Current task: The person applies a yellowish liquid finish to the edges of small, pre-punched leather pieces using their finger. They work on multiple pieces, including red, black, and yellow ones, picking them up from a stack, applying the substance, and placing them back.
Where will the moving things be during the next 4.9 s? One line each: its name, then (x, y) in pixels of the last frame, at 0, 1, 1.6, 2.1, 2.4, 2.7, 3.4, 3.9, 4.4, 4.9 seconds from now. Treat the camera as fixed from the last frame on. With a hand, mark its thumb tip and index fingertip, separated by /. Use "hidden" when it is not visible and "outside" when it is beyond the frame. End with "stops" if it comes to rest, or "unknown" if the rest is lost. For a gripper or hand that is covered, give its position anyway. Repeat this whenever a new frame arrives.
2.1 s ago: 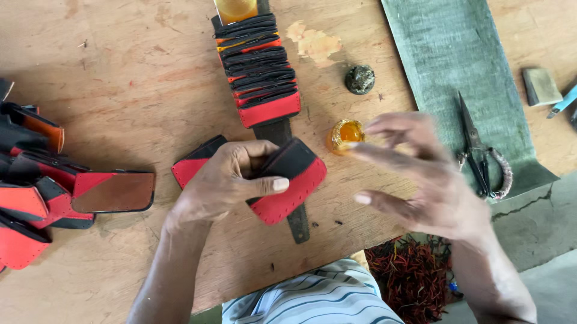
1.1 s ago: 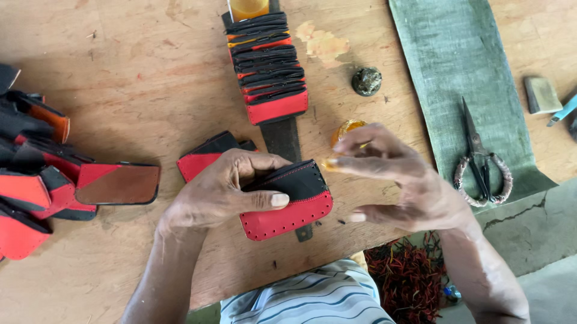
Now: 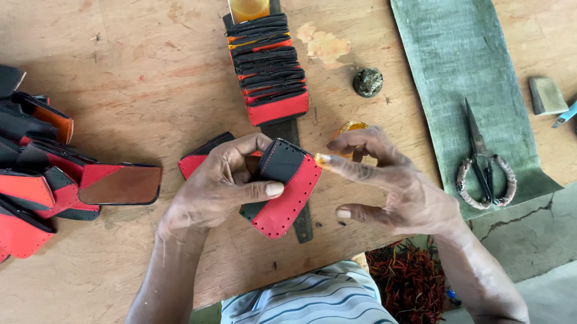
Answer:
red and black leather pouch: (284, 187) (274, 173) (261, 161) (251, 144) (251, 144) (250, 141) (251, 140) (246, 131) (289, 128) (293, 114)
left hand: (281, 191)/(282, 162) (274, 171)/(269, 144) (260, 158)/(251, 136) (248, 147)/(243, 120) (249, 147)/(243, 118) (250, 144)/(240, 117) (250, 144)/(239, 118) (244, 136)/(243, 122) (282, 125)/(286, 114) (288, 116)/(291, 105)
right hand: (340, 220)/(323, 164) (327, 217)/(311, 185) (335, 191)/(306, 177) (338, 179)/(308, 162) (339, 174)/(302, 158) (339, 177)/(300, 166) (332, 180)/(300, 159) (323, 201)/(295, 189) (368, 158)/(367, 143) (373, 146)/(371, 129)

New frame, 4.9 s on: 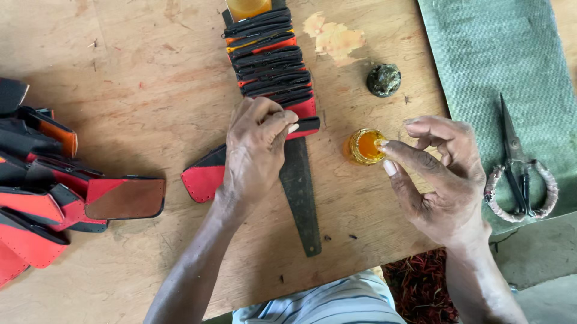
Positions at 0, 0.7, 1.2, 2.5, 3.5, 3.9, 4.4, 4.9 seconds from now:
black and orange-red leather pouch: (206, 177) (206, 177) (206, 177) (266, 190) (293, 200) (294, 198) (291, 233) (291, 236)
left hand: (293, 127)/(295, 116) (291, 123)/(295, 113) (293, 125)/(295, 107) (274, 196)/(264, 171) (285, 205)/(286, 179) (292, 203)/(295, 187) (287, 239)/(297, 216) (284, 245)/(301, 216)
right hand: (388, 164)/(387, 148) (388, 162)/(385, 146) (385, 166)/(383, 149) (384, 205)/(381, 176) (392, 192)/(384, 159) (406, 196)/(416, 171) (337, 301)/(317, 216) (331, 313)/(305, 231)

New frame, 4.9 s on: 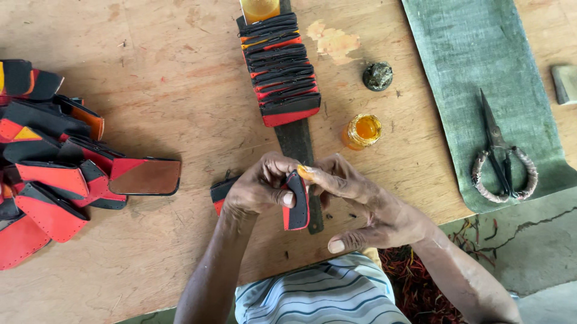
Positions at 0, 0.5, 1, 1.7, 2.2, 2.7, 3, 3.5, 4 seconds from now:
black and orange-red leather pouch: (296, 201) (295, 202) (289, 188) (291, 204) (290, 201) (289, 177) (301, 174) (312, 187) (310, 187)
left hand: (290, 206)/(304, 184) (288, 207)/(301, 187) (282, 187)/(291, 180) (282, 209)/(290, 200) (285, 203)/(295, 190) (284, 171)/(294, 165) (294, 172)/(300, 153) (308, 184)/(316, 164) (307, 181)/(316, 161)
right hand: (331, 254)/(307, 176) (326, 248)/(304, 176) (324, 239)/(308, 213) (321, 206)/(306, 168) (316, 209)/(292, 174) (329, 201)/(297, 197) (367, 161)/(413, 90) (357, 185)/(355, 134) (361, 179)/(354, 153)

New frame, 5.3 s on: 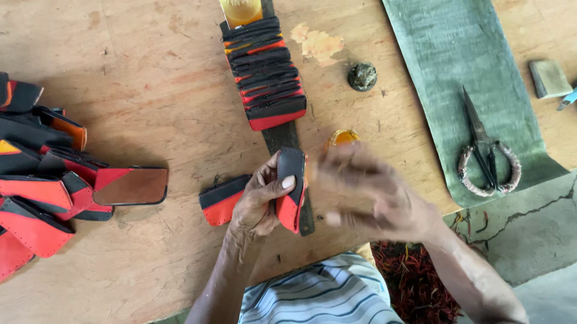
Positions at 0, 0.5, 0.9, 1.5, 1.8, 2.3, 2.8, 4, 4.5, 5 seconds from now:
black and orange-red leather pouch: (290, 190) (286, 181) (286, 179) (290, 186) (281, 171) (293, 173) (289, 170) (279, 178) (269, 171) (267, 170)
left hand: (293, 180)/(298, 158) (286, 171)/(295, 150) (286, 169)/(292, 150) (288, 174)/(296, 158) (278, 161)/(286, 146) (295, 182)/(297, 148) (295, 189)/(296, 161) (289, 188)/(287, 164) (273, 168)/(277, 164) (271, 162)/(280, 155)
right hand: (327, 220)/(314, 170) (337, 189)/(308, 173) (327, 224)/(292, 219) (317, 190)/(296, 147) (315, 227)/(287, 215) (365, 176)/(357, 151) (372, 177)/(364, 153) (319, 237)/(303, 193) (322, 195)/(298, 189) (328, 184)/(296, 181)

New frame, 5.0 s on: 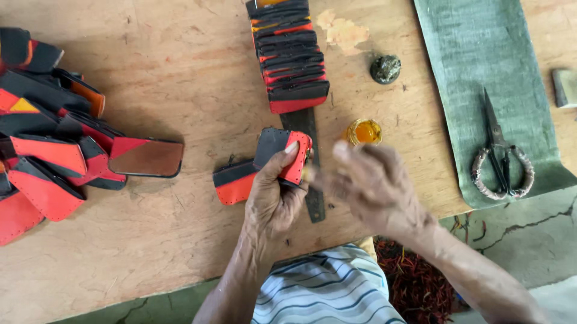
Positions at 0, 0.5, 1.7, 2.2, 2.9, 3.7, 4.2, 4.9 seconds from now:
black and orange-red leather pouch: (283, 157) (282, 155) (294, 166) (287, 158) (293, 157) (303, 171) (305, 203) (309, 207)
left hand: (289, 149)/(297, 143) (288, 148)/(296, 143) (297, 177)/(306, 163) (292, 163)/(297, 152) (310, 170)/(305, 155) (307, 164)/(312, 151) (315, 205)/(327, 190) (319, 212)/(330, 196)
right hand: (344, 176)/(315, 169) (340, 182)/(305, 182) (339, 184)/(316, 163) (324, 204)/(305, 201) (399, 177)/(391, 152) (398, 177)/(385, 150) (368, 222)/(352, 173) (373, 234)/(351, 174)

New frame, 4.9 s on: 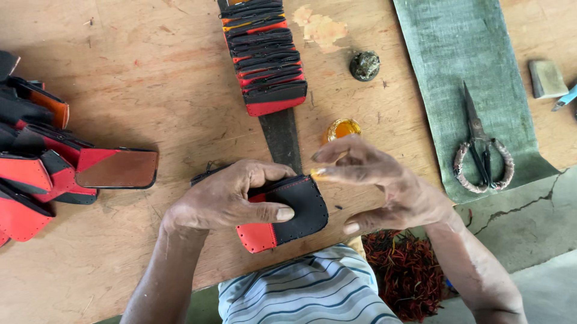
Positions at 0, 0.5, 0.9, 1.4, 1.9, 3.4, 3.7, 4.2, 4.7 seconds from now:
black and orange-red leather pouch: (283, 213) (277, 198) (280, 190) (271, 179) (268, 166) (242, 139) (240, 137) (241, 136) (245, 140)
left hand: (293, 218)/(305, 200) (283, 203)/(296, 183) (281, 202)/(293, 171) (274, 186)/(282, 149) (272, 180)/(275, 123) (249, 143)/(242, 121) (248, 142)/(240, 122) (251, 140)/(240, 117) (254, 144)/(246, 122)
right hand: (350, 238)/(324, 178) (356, 246)/(330, 211) (346, 236)/(325, 173) (321, 222)/(305, 176) (319, 235)/(304, 185) (299, 213)/(282, 180) (310, 193)/(288, 167) (303, 204)/(278, 184) (316, 187)/(297, 164)

